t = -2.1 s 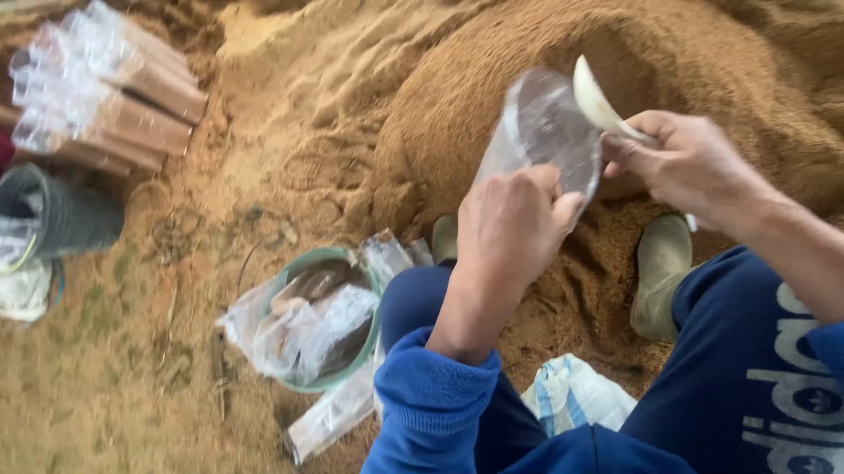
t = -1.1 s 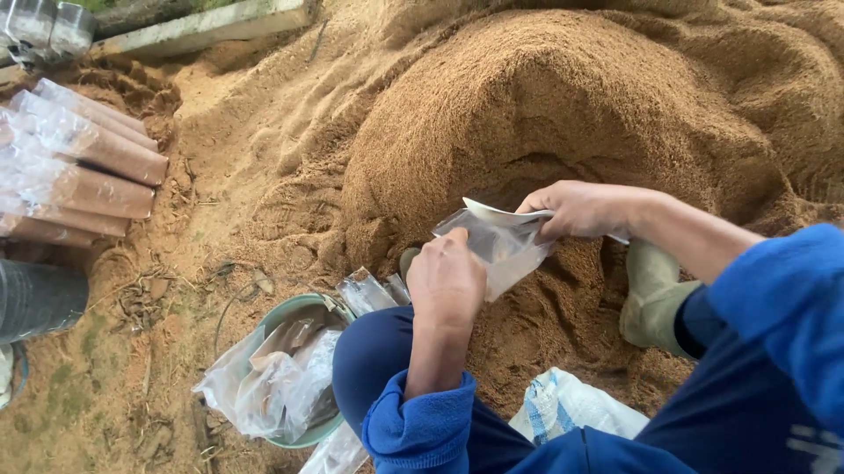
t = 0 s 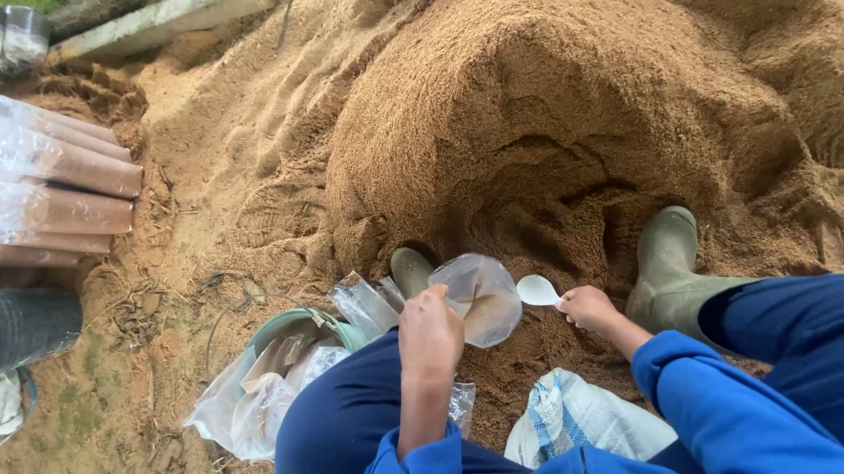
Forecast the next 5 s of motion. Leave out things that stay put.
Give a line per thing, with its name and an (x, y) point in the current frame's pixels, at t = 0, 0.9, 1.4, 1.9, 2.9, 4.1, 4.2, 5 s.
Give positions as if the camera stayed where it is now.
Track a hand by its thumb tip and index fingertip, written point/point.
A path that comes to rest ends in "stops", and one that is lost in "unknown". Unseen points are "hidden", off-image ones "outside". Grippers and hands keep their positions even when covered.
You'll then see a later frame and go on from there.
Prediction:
clear plastic bag: (477, 300) (492, 282) (513, 288) (511, 291) (510, 279) (521, 278) (523, 282) (526, 301)
white plastic scoop: (541, 292) (521, 232) (542, 211) (513, 260) (609, 252) (555, 194) (559, 190) (530, 268)
left hand: (434, 315)/(447, 294) (453, 304)/(455, 276) (484, 318)/(478, 275) (486, 310)/(494, 295) (496, 314)/(483, 289) (509, 304)/(504, 288) (509, 305)/(505, 291) (492, 314)/(506, 305)
right hand: (561, 308)/(562, 309) (536, 240)/(533, 237) (583, 229)/(574, 219) (560, 265)/(559, 262) (620, 271)/(623, 280) (581, 212)/(579, 208) (593, 207)/(588, 203) (584, 281)/(580, 286)

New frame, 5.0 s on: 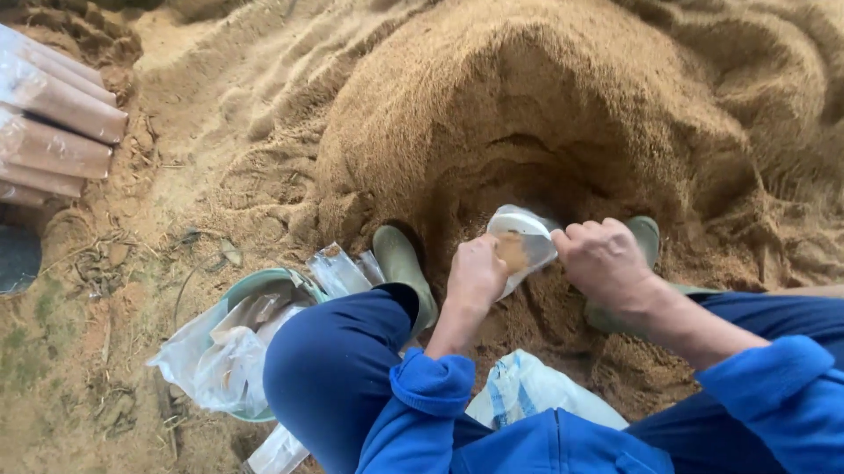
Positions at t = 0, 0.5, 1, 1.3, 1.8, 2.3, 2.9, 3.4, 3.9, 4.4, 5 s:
clear plastic bag: (520, 253) (521, 249) (518, 241) (516, 243) (519, 238) (518, 237) (518, 240) (513, 244) (510, 239) (520, 246) (503, 233)
white plastic scoop: (526, 226) (547, 203) (582, 246) (556, 230) (522, 203) (546, 166) (516, 241) (518, 252) (516, 240) (528, 204) (571, 212)
left hand: (488, 261)/(500, 257) (486, 262)/(490, 260) (483, 259)/(479, 237) (487, 265)/(472, 236) (488, 260)/(475, 235) (489, 259)/(483, 236) (502, 259)/(487, 243) (487, 251)/(481, 237) (476, 247)/(474, 200) (489, 270)/(470, 227) (473, 267)/(448, 228)
right hand: (573, 241)/(568, 246) (599, 219)/(596, 230) (610, 257)/(612, 268) (570, 242)/(564, 241) (532, 210)/(529, 210) (584, 184)/(577, 180) (557, 251)/(550, 252) (547, 260)/(549, 251) (544, 254)/(551, 256) (579, 205)/(577, 219) (590, 236)/(590, 243)

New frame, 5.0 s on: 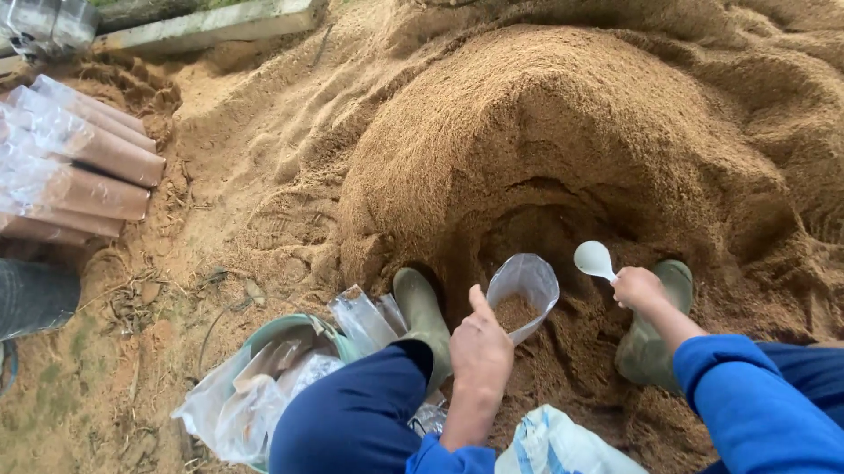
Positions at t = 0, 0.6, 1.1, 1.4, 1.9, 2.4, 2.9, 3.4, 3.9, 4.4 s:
clear plastic bag: (522, 295) (526, 292) (534, 301) (532, 309) (530, 309) (525, 312) (540, 305) (547, 317) (539, 332) (527, 331)
white plastic scoop: (596, 261) (547, 237) (540, 233) (558, 224) (533, 291) (532, 318) (540, 308) (540, 315) (535, 328) (526, 331)
left hand: (492, 331)/(465, 288) (492, 317)/(485, 328) (493, 319)/(492, 333) (493, 320)/(490, 326) (490, 318)/(492, 322) (486, 321)/(490, 323) (484, 308)/(488, 313) (491, 319)/(496, 328) (502, 335)/(498, 337) (492, 332)/(489, 338)
right hand: (617, 287)/(618, 294) (556, 248)/(551, 244) (567, 249)/(560, 247) (601, 245)/(594, 239) (590, 318)/(583, 319) (566, 328)/(572, 324) (579, 324)/(592, 323) (576, 334)/(583, 325) (563, 333)/(570, 344) (561, 338)/(565, 348)

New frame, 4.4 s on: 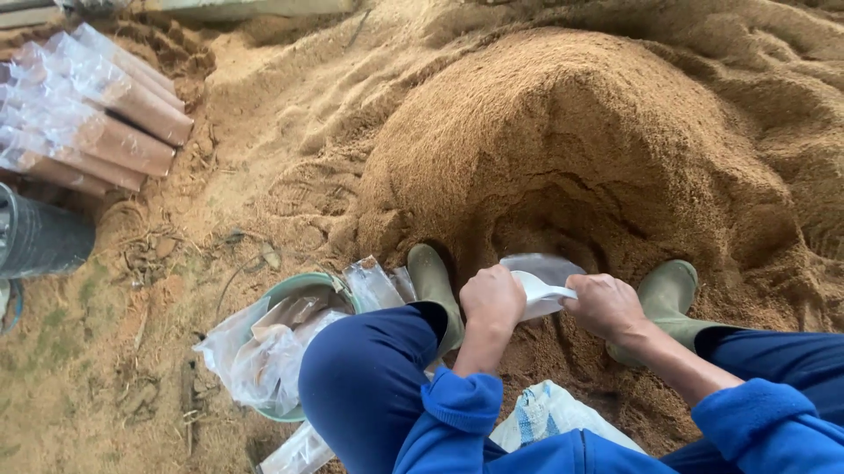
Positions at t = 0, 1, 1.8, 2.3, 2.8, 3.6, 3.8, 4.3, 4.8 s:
clear plastic bag: (539, 286) (531, 301) (542, 295) (538, 277) (540, 266) (535, 273) (537, 274) (531, 280) (537, 275)
white plastic scoop: (538, 287) (529, 294) (590, 245) (587, 251) (556, 223) (561, 218) (569, 215) (526, 260) (571, 242)
left hand: (507, 282)/(503, 291) (520, 298)/(498, 308) (512, 293)/(510, 301) (505, 291)/(495, 300) (508, 278)/(503, 291) (506, 276)/(502, 287) (508, 275)/(505, 284) (499, 281)/(498, 283) (503, 289)/(500, 297)
right hand: (570, 294)/(573, 304) (557, 311)/(565, 319) (618, 266)/(622, 293) (607, 270)/(602, 270) (563, 234)/(558, 230) (593, 238)/(588, 231) (609, 237)/(601, 227) (575, 280)/(561, 273) (601, 257)/(597, 263)

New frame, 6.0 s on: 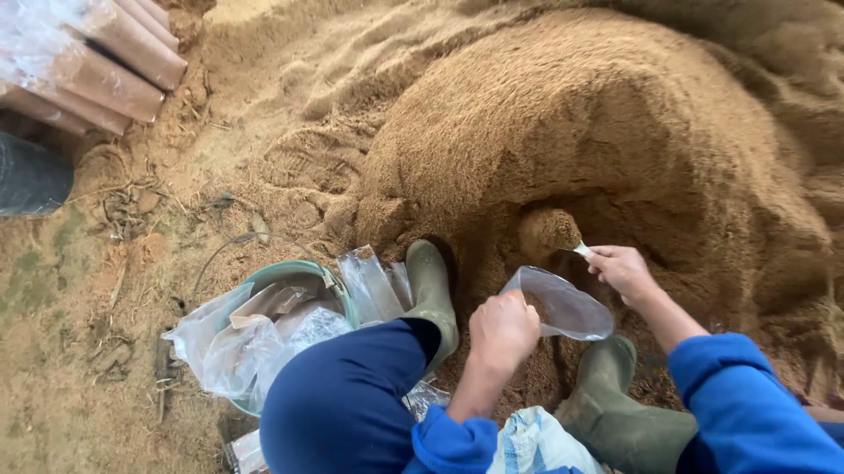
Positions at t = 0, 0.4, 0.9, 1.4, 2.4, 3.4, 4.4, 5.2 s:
clear plastic bag: (558, 304) (566, 320) (559, 324) (563, 334) (560, 324) (554, 337) (555, 349) (558, 356)
white plastic scoop: (559, 236) (609, 262) (563, 298) (561, 320) (553, 304) (544, 323) (545, 334) (549, 338)
left hand: (528, 311)/(519, 320) (533, 320)/(527, 324) (529, 319)/(523, 321) (528, 328)/(517, 323) (514, 314)/(507, 316) (513, 337)/(507, 342) (511, 349)/(504, 350) (516, 365)/(506, 364)
right hand: (587, 255)/(587, 251) (656, 298)/(645, 287) (618, 330)/(601, 320) (595, 346)/(595, 336) (593, 331)/(594, 323) (583, 352)/(581, 348) (604, 348)/(594, 354) (606, 345)/(600, 352)

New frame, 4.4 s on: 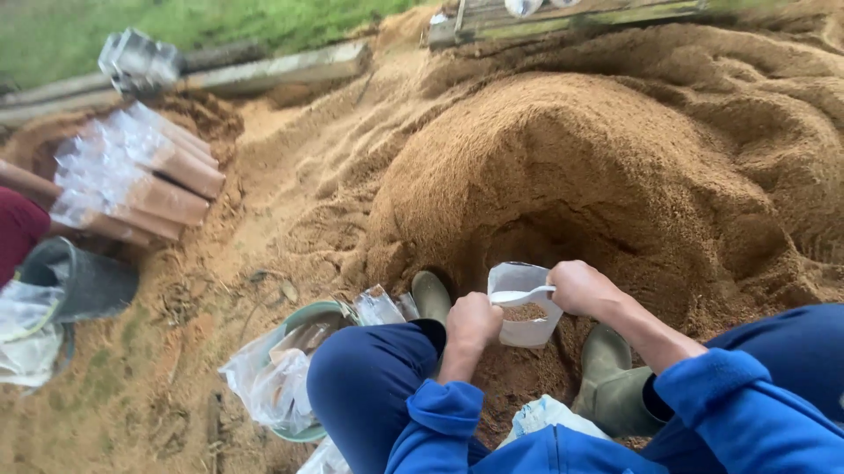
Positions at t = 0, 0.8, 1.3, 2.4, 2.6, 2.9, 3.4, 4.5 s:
clear plastic bag: (524, 305) (527, 310) (520, 301) (515, 289) (512, 291) (514, 285) (510, 278) (506, 275)
white plastic scoop: (514, 296) (519, 300) (511, 278) (508, 273) (508, 275) (506, 269) (520, 251) (557, 275)
left hand: (487, 311)/(486, 318) (493, 321)/(489, 328) (500, 309)/(490, 318) (472, 289)/(471, 304) (472, 286)/(469, 299) (484, 290)/(478, 300) (479, 274)/(482, 286) (478, 284)/(474, 296)
right hand: (561, 295)/(556, 304) (562, 293)/(561, 302) (543, 277)/(545, 280) (543, 275)/(535, 276) (546, 272)/(535, 276) (536, 270)/(530, 274) (557, 230)/(563, 247) (578, 279)/(583, 291)

